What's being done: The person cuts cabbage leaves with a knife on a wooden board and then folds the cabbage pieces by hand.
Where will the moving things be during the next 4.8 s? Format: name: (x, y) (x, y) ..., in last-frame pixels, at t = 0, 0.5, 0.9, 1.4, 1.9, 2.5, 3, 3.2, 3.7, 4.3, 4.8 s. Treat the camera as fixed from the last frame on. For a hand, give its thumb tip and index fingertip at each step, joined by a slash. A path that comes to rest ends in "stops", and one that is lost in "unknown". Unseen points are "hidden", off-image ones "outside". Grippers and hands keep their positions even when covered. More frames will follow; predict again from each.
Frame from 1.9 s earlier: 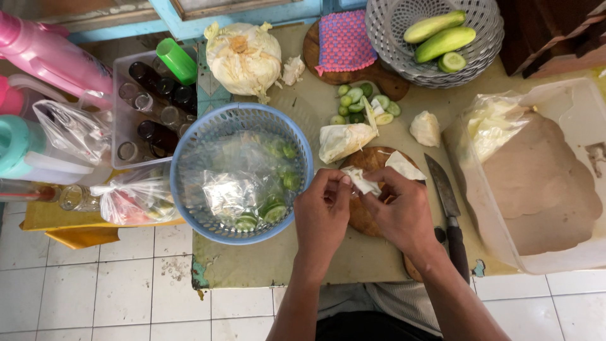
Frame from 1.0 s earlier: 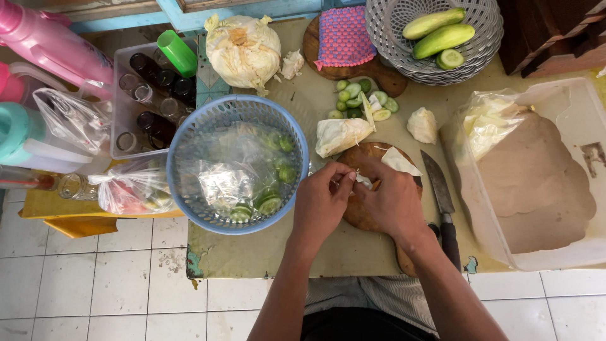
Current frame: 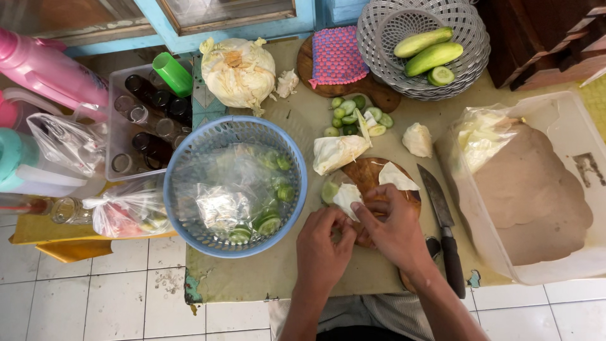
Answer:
small clear plastic bag with cucumber slice: (340, 195) (348, 199) (350, 213) (354, 220) (353, 216) (349, 201) (341, 209) (340, 205) (381, 234) (551, 238) outside
folded cabbage leaf piece: (348, 200) (356, 205) (356, 214) (357, 225) (358, 219) (352, 201) (344, 209) (344, 204) (385, 231) (569, 244) outside
left hand: (348, 225)/(343, 224) (347, 218)/(346, 210) (346, 218)/(341, 205) (340, 219)/(343, 211) (344, 224)/(343, 216) (339, 209)/(335, 203) (335, 208)/(331, 204) (330, 207)/(330, 200) (371, 231)/(374, 222) (589, 257)/(564, 231) outside
right hand: (357, 208)/(369, 200) (365, 198)/(371, 201) (365, 203)/(375, 210) (362, 205)/(385, 223) (365, 207)/(382, 221) (352, 224)/(351, 203) (352, 228)/(343, 209) (359, 220)/(350, 209) (394, 237)/(402, 225) (521, 252)/(513, 229) (596, 242)/(593, 216)

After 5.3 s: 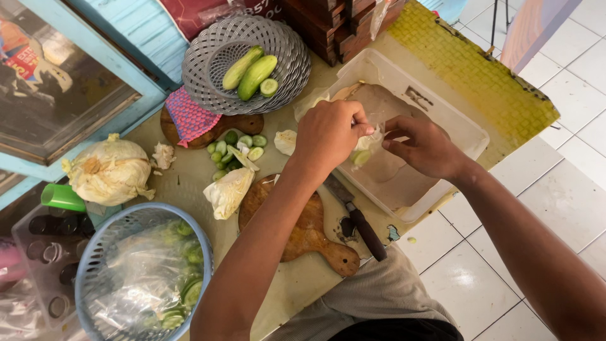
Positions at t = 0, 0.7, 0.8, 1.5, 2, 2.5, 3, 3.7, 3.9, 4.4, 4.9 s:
small clear plastic bag with cucumber slice: (366, 145) (349, 140) (348, 141) (340, 143) stops
folded cabbage leaf piece: (365, 141) (350, 140) (350, 141) hidden hidden hidden hidden hidden hidden hidden hidden
small cabbage wedge: (286, 142) (286, 142) (286, 142) (286, 142) (286, 142) (285, 139) (283, 167) (279, 209) (277, 216) (279, 225) (274, 217)
left hand: (373, 129)/(361, 127) (350, 134)/(339, 127) (350, 132)/(338, 125) (258, 162)/(252, 161) (242, 211)/(238, 211) (294, 140)/(271, 143) (273, 169)/(262, 162) (281, 245)/(259, 222) (273, 242)/(259, 227) (260, 239)/(252, 229) (253, 229)/(254, 221)
right hand: (387, 145)/(382, 132) (352, 158)/(363, 143) (350, 157)/(364, 143) (370, 183)/(375, 164) (296, 235)/(298, 226) (304, 210)/(309, 201) (307, 207)/(312, 188) (288, 202)/(277, 198) (286, 204)/(275, 206) (278, 206)/(273, 220) (270, 226)/(269, 213)

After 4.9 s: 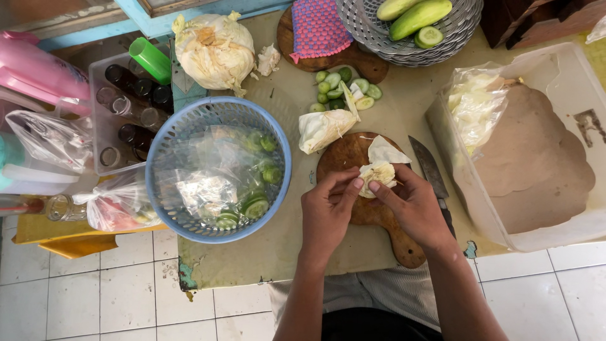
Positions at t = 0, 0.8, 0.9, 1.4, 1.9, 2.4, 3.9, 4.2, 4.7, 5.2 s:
small cabbage wedge: (377, 177) (394, 171) (395, 174) (390, 176) (386, 180) (385, 177) (410, 184) (406, 182) (400, 181) (398, 192)
thin triangular cabbage leaf: hidden hidden hidden hidden hidden hidden (366, 180) (366, 166) stops
left hand: (360, 180)/(359, 172) (375, 181)/(374, 169) (374, 178)/(373, 168) (373, 181)/(367, 174) (363, 180)/(363, 173) (371, 181)/(368, 176) (358, 179)/(342, 165) (409, 203)/(392, 176) (382, 187)/(382, 176) (367, 178)/(367, 175)
right hand: (373, 185)/(371, 171) (390, 179)/(386, 167) (389, 182)/(385, 170) (386, 184)/(384, 170) (382, 189)/(381, 169) (384, 186)/(387, 170) (405, 187)/(413, 171) (402, 185)/(407, 173) (397, 186)/(399, 173) (394, 196)/(397, 173)

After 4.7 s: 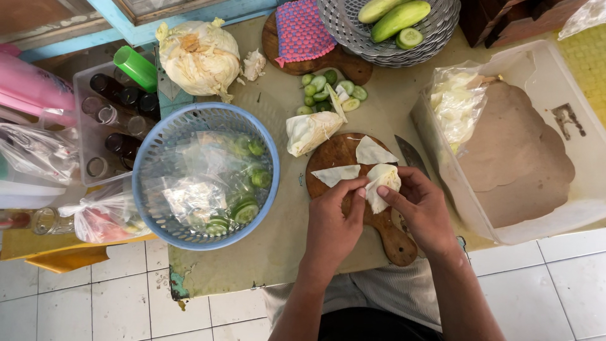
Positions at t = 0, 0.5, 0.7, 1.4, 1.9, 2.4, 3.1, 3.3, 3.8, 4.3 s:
small cabbage wedge: (383, 185) (382, 195) (387, 194) (397, 190) (395, 192) (397, 166) (371, 151) (379, 150) stops
thin triangular cabbage leaf: (336, 174) (336, 174) (336, 174) (336, 174) (336, 174) (336, 174) (336, 174) (325, 179) (339, 200) (355, 191)
curved pale cabbage leaf: hidden (364, 180) (364, 174) (332, 174) (345, 180) (332, 189) (328, 188) (318, 177) (344, 170) (345, 178)
left hand: (365, 191)/(365, 180) (351, 183)/(350, 180) (348, 172)/(347, 169) (316, 173)/(317, 169) (327, 169)/(323, 168) (320, 185)/(320, 188) (311, 178)/(315, 182) (314, 173)/(313, 173) (349, 190)/(350, 181) (342, 185)/(334, 171)
right hand: (381, 189)/(384, 176) (379, 199)/(381, 176) (380, 196)/(386, 178) (393, 193)/(398, 178) (391, 193)/(395, 179) (381, 172)/(401, 151) (364, 190)/(344, 167) (360, 192)/(351, 182) (362, 204)/(356, 194) (367, 205)/(366, 190)

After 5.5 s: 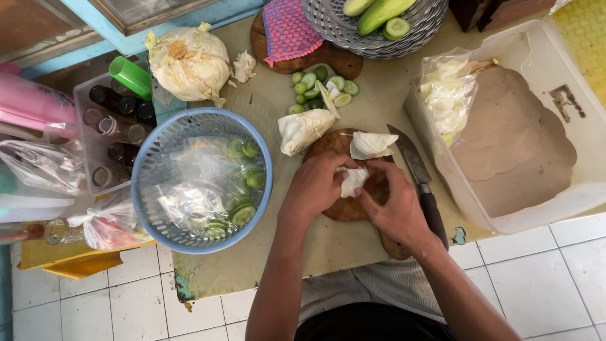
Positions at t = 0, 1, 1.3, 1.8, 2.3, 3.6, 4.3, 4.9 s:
thin triangular cabbage leaf: (353, 182) (347, 190) (349, 190) (356, 189) (360, 187) (350, 184) (350, 196) (345, 202)
curved pale cabbage leaf: (352, 181) (342, 191) (344, 190) (351, 189) (357, 188) (337, 204) (347, 197) (341, 197)
left hand: (347, 177)/(351, 166) (333, 181)/(339, 178) (336, 180)/(342, 177) (346, 181)/(348, 176) (356, 188)/(347, 164) (334, 188)/(331, 174) (350, 178)/(352, 175) (350, 181)/(348, 176)
right hand: (358, 193)/(369, 164) (364, 201)/(363, 181) (353, 207)/(362, 190) (372, 196)/(372, 185) (373, 197)/(375, 168) (365, 185)/(369, 175) stops

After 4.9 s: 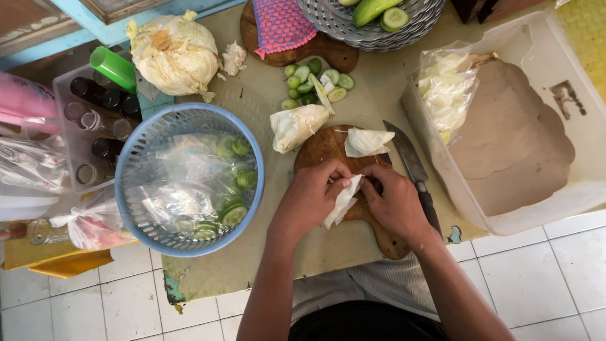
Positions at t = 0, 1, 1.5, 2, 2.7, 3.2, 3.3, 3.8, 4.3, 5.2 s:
small cabbage wedge: (368, 141) (368, 141) (378, 132) (387, 152) (391, 165) (364, 167) (359, 167) (373, 135) (359, 103) (369, 108)
thin triangular cabbage leaf: (345, 204) (345, 181) (344, 195) stops
curved pale cabbage leaf: (342, 201) (346, 178) (349, 186) (354, 196) (354, 196) (354, 196) (354, 196) (354, 196) (345, 201) (334, 207)
broad pale cabbage leaf: hidden hidden hidden hidden hidden (326, 155) (319, 157) (298, 173) (328, 187) (335, 180)
left hand: (349, 178)/(347, 174) (344, 158)/(330, 145) (378, 140)/(362, 122) (386, 163)/(368, 138) (374, 170)/(371, 161) (313, 158)/(312, 155) (303, 160)/(302, 157) (278, 171)/(274, 167) (319, 174)/(316, 171) (335, 174)/(325, 174)
right hand: (362, 181)/(363, 172) (385, 171)/(394, 158) (387, 171)/(402, 150) (389, 169)/(385, 145) (388, 172)/(388, 147) (367, 181)/(363, 155) (362, 182)/(355, 159) (376, 147)/(377, 133) (357, 117)/(372, 98) (338, 198)/(356, 176)

